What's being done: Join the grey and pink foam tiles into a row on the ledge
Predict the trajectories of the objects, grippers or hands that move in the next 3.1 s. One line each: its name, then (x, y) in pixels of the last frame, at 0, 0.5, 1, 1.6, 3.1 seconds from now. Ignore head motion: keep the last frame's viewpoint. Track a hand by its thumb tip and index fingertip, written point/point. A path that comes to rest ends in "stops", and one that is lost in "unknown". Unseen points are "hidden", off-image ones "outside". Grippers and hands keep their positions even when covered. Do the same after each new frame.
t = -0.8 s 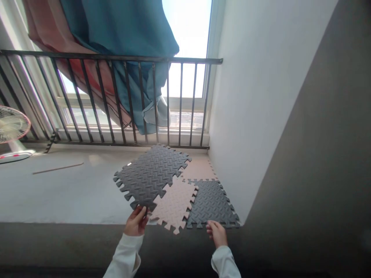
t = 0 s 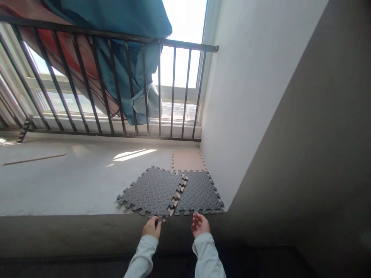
left hand: (157, 222)/(159, 220) (161, 220)/(163, 218) (162, 220)/(163, 218) (154, 216)/(152, 211) unknown

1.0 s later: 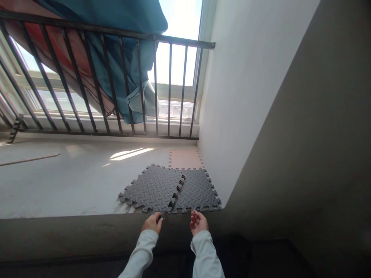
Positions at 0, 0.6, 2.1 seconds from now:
left hand: (160, 219)/(161, 216) (152, 215)/(150, 210) unknown

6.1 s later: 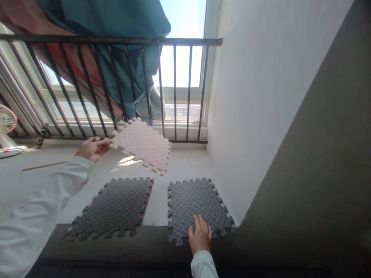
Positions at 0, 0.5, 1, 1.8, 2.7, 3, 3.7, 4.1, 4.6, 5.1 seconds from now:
pink foam tile: (142, 144) (110, 215) (108, 210) (118, 206) (113, 207) (113, 207) (112, 207) (113, 207) (115, 207) (111, 207)
left hand: (97, 148)/(88, 151) (89, 252)/(93, 243) (118, 237)/(116, 237) (123, 233)/(123, 233) (124, 231)/(119, 233) (125, 230)/(120, 230) (122, 231)/(118, 230) (125, 228)/(120, 228) (130, 230)/(126, 227) (121, 231)/(120, 223)
right hand: (194, 229)/(193, 216) (193, 232)/(193, 221) (198, 236)/(196, 225) stops

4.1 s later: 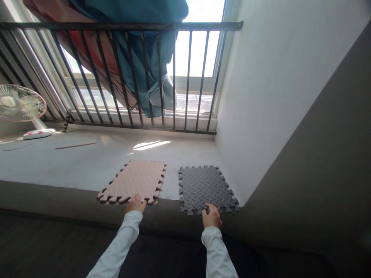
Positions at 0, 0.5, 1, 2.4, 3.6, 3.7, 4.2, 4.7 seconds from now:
pink foam tile: (135, 181) (138, 180) (135, 181) (135, 182) (120, 181) (119, 181) (100, 188) (100, 188)
left hand: (145, 199)/(141, 199) (149, 201)/(145, 198) (142, 201)/(140, 195) (140, 202)/(138, 196) (124, 202)/(123, 194) (136, 201)/(134, 191) (186, 215)/(186, 208) (183, 191)/(184, 191)
right hand: (206, 210)/(204, 204) (206, 210)/(204, 204) (206, 210)/(204, 204) (206, 210)/(205, 204) (206, 209)/(205, 203) (206, 209)/(205, 203) (212, 210)/(211, 204) (214, 209)/(212, 203)

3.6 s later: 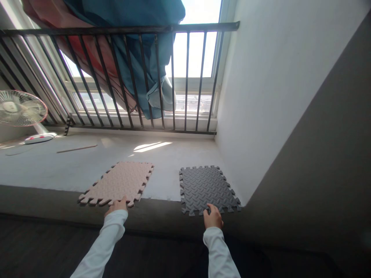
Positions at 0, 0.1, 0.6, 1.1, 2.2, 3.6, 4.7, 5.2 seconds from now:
grey foam tile: (207, 189) (207, 189) (206, 189) (206, 182) (124, 175) (119, 182) stops
pink foam tile: (120, 183) (118, 183) (99, 190) stops
left hand: (125, 205)/(124, 196) (137, 203)/(135, 193) (187, 216)/(187, 209) (184, 192)/(185, 192) (125, 192)/(126, 189) (124, 201)/(121, 201) (126, 202)/(122, 205) (125, 203)/(121, 205)
right hand: (208, 210)/(206, 204) (208, 209)/(206, 204) (214, 210)/(212, 205) (215, 209)/(213, 203) (210, 210)/(208, 204) stops

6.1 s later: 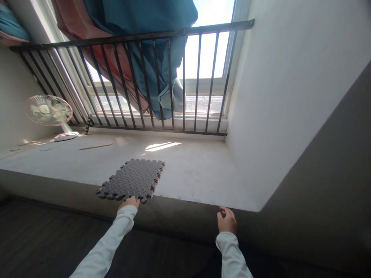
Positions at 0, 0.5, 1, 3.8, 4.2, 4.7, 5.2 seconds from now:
grey foam tile: (134, 178) (138, 178) (210, 191) (221, 186) (227, 187) (227, 186) (222, 186)
pink foam tile: (128, 190) (128, 190) (128, 190) (138, 179) (184, 181) (183, 178) (176, 178)
left hand: (139, 198)/(134, 202) (150, 188)/(146, 190) (216, 206)/(217, 199) (156, 187)/(161, 186) (206, 202)/(207, 202) (205, 195)/(205, 195) (195, 190)/(197, 192)
right hand: (221, 213)/(218, 208) (221, 213)/(219, 208) (243, 219)/(245, 214) (222, 210)/(227, 206) (223, 210)/(227, 206) stops

